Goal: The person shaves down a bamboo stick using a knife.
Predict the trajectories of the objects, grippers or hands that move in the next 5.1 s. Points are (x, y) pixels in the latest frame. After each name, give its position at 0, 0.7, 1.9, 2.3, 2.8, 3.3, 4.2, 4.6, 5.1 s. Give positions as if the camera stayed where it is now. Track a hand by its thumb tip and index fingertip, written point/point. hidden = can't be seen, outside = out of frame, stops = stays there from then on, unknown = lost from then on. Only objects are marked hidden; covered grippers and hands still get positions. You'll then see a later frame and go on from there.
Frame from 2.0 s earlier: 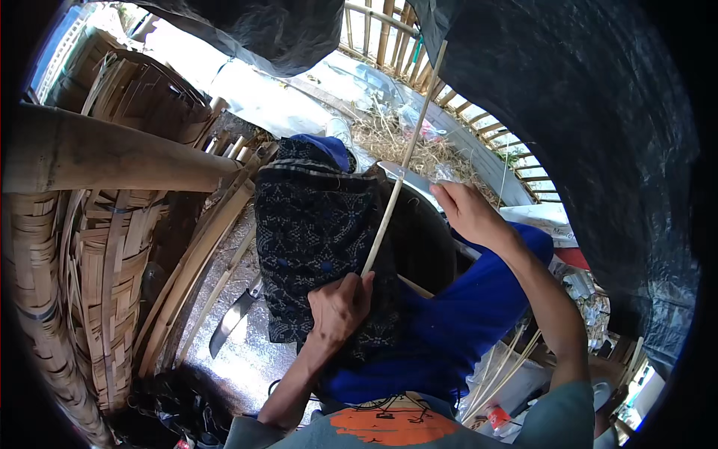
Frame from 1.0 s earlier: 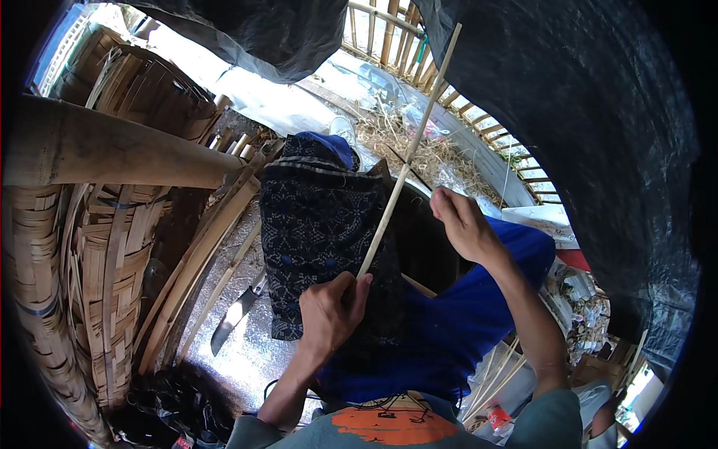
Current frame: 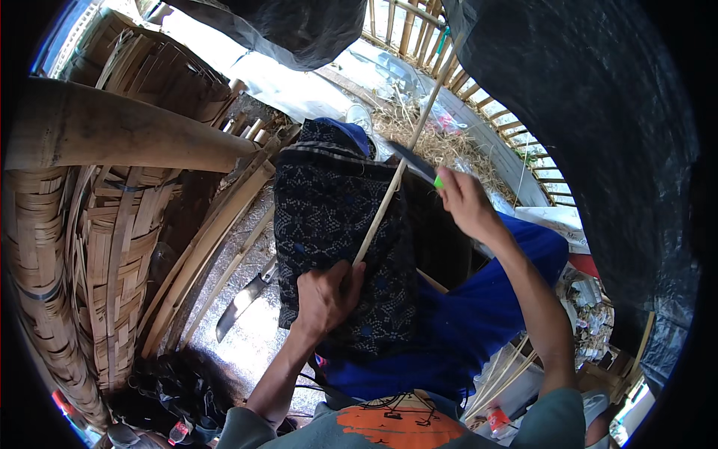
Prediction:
thin bamboo stick: (389, 194) (386, 190) (383, 188) (383, 189) (386, 193) (383, 183) (366, 200) stops
green-handled knife: (430, 173) (437, 171) (427, 173) (435, 152) (415, 181) (451, 139) (425, 179) (398, 157) (445, 172)
left hand: (358, 265)/(344, 285) (357, 264)/(342, 285) (350, 258)/(345, 267) (351, 257)/(346, 266) (353, 259)/(348, 265) (354, 254)/(350, 261) (350, 250)/(347, 263) stops
right hand: (439, 168)/(443, 193) (446, 170)/(447, 185) (437, 174)/(441, 189) (449, 150)/(448, 184) (424, 186)/(431, 192) (463, 145)/(453, 176) (429, 194)/(445, 185) (416, 171)/(411, 144) (461, 182)/(464, 166)

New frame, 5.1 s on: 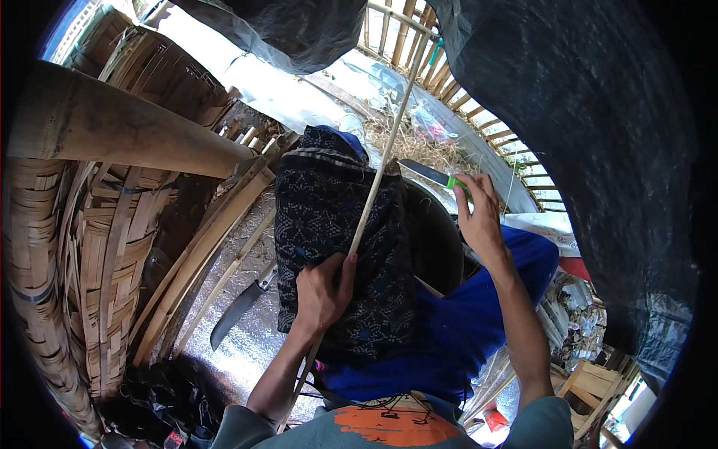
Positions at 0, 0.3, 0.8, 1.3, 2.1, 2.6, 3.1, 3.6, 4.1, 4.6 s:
thin bamboo stick: (369, 204) (370, 206) (376, 205) (416, 227) (483, 243) (534, 286) (335, 201) (311, 237) (316, 232) (335, 255)
green-handled knife: (442, 180) (413, 167) (410, 180) (475, 170) (617, 354) (494, 223) (353, 123) (317, 214) (363, 227) (376, 250)
left hand: (351, 255)/(346, 273) (353, 257)/(347, 274) (351, 260)/(343, 279) (366, 275)/(348, 289) (562, 322)/(554, 304) (470, 279)/(458, 291) (329, 263)/(324, 307) (302, 256)/(327, 282) (317, 240)/(328, 279) (333, 268)/(339, 308)
right hand: (457, 189)/(460, 174) (430, 167)/(433, 170) (418, 187)/(424, 191) (478, 183)/(483, 162) (604, 366)/(616, 347) (490, 220)/(491, 233) (346, 128)/(342, 145) (308, 232)/(313, 252) (372, 234)/(385, 231) (382, 263)/(404, 255)

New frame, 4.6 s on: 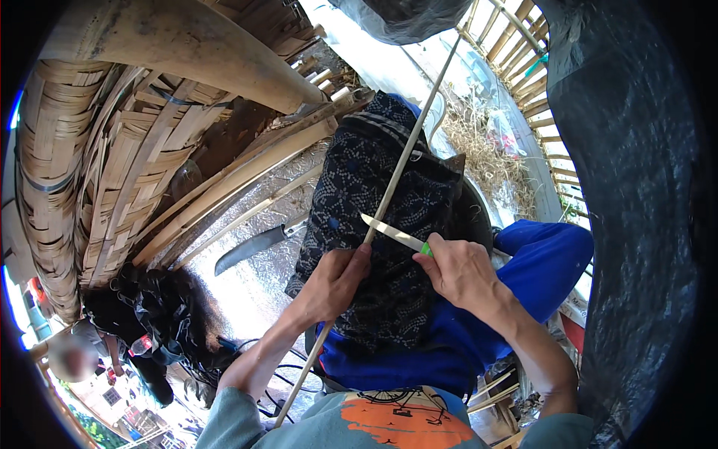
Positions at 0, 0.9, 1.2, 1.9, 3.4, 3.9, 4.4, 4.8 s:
thin bamboo stick: (371, 231) (371, 222) (381, 226) (384, 231) (376, 241) (380, 242) (376, 246) (371, 244)
green-handled knife: (413, 242) (411, 223) (411, 231) (415, 223) (422, 241) (407, 241) (409, 253) (397, 246)
left hand: (365, 245)/(354, 284) (370, 223)/(358, 260) (384, 233)/(370, 266) (381, 251)/(373, 282) (369, 253)/(363, 276) (375, 255)/(368, 279) (370, 251)/(362, 284) (366, 250)/(362, 284)
right hand: (414, 258)/(437, 258) (419, 238)/(438, 246) (415, 245)/(436, 252) (414, 237)/(439, 243) (433, 251)/(449, 260) (413, 246)/(432, 255) (412, 264)/(433, 269) (397, 258)/(419, 264)

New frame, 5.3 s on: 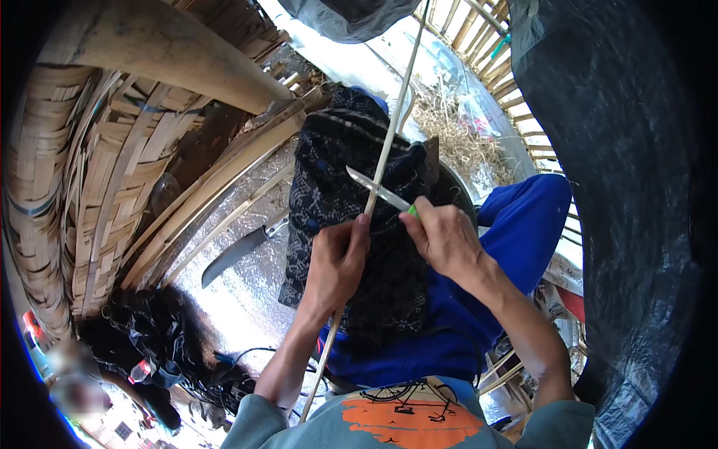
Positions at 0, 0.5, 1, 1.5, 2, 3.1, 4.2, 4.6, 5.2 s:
thin bamboo stick: (369, 209) (367, 218) (368, 231) (355, 226) (354, 227) (367, 212) (377, 215) (372, 217) (379, 221)
green-handled knife: (398, 202) (383, 193) (389, 159) (395, 193) (389, 204) (425, 122) (445, 96) (440, 147) (399, 243)
left hand: (362, 215)/(359, 254) (362, 225)/(361, 260) (351, 273)/(348, 308) (335, 276)/(335, 309) (342, 256)/(335, 278) (355, 247)/(344, 269) (373, 245)/(360, 272) (373, 232)/(360, 259) (377, 236)/(366, 258)
right hand: (399, 219)/(422, 225) (386, 202)/(406, 213) (388, 170)/(409, 181) (400, 203)/(420, 213) (390, 218)/(410, 223) (401, 128)/(399, 154) (430, 93)/(417, 111) (441, 150)/(434, 172) (402, 254)/(422, 259)

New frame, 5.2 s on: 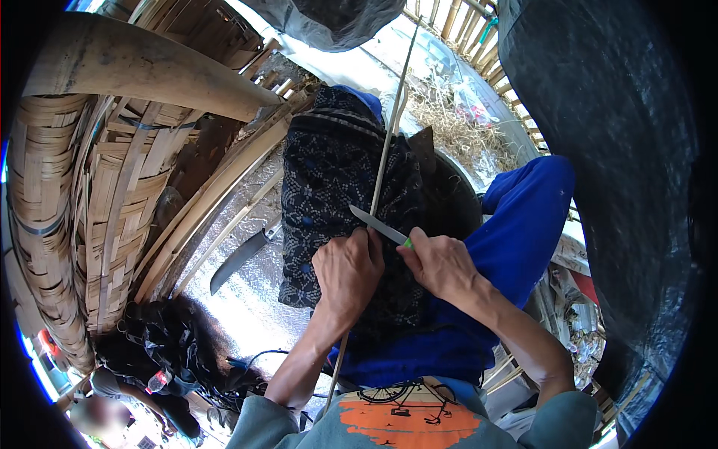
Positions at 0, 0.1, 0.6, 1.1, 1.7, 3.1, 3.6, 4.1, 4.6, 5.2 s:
thin bamboo stick: (372, 216) (373, 215) (357, 213) (377, 213) (373, 218) (345, 219) (363, 226) (356, 214) (347, 218) (360, 221)
green-handled knife: (395, 236) (393, 234) (379, 218) (397, 219) (405, 163) (378, 226) (406, 142) (383, 225) (371, 224) (396, 210)
left hand: (372, 230)/(363, 253) (373, 231)/(362, 255) (361, 228)/(354, 251) (377, 223)/(366, 250) (374, 233)/(367, 257) (341, 220)/(346, 266) (357, 244)/(358, 278) (356, 225)/(354, 248) (348, 227)/(349, 249) (358, 231)/(357, 256)
right hand: (399, 247)/(420, 251) (395, 247)/(416, 250) (382, 227)/(404, 231) (400, 235)/(419, 240) (410, 179)/(425, 197) (381, 241)/(405, 244) (413, 157)/(434, 173) (386, 238)/(411, 240) (371, 235)/(396, 240) (400, 224)/(419, 231)

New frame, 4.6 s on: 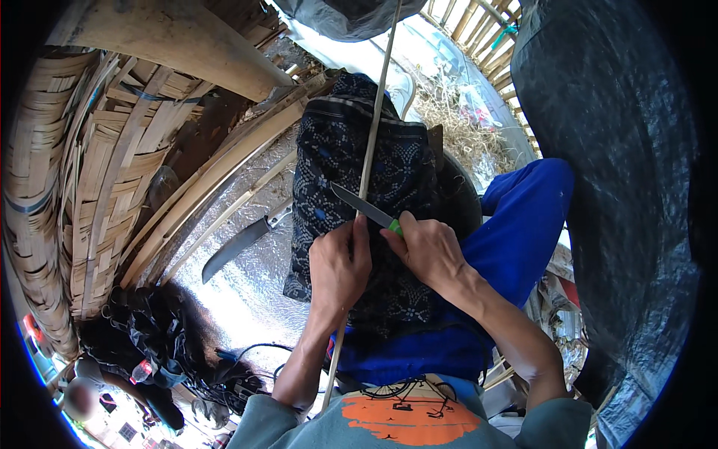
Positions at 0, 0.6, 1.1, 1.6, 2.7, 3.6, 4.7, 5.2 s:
thin bamboo stick: (360, 210) (373, 214) (374, 217) (363, 210) (367, 191) (380, 205) stops
green-handled knife: (381, 218) (411, 206) (403, 227) (387, 214) (467, 173) (440, 162) (439, 177) (408, 222)
left hand: (361, 219)/(359, 242) (372, 224)/(367, 251) (373, 227)/(368, 247) (363, 223)/(360, 243) (352, 230)/(342, 259) (376, 218)/(370, 237) stops
right hand: (381, 230)/(406, 236) (416, 220)/(432, 228) (407, 240)/(428, 244) (389, 225)/(411, 233) (453, 179)/(459, 197) (447, 168)/(446, 181) (443, 195)/(452, 206) (414, 234)/(431, 239)

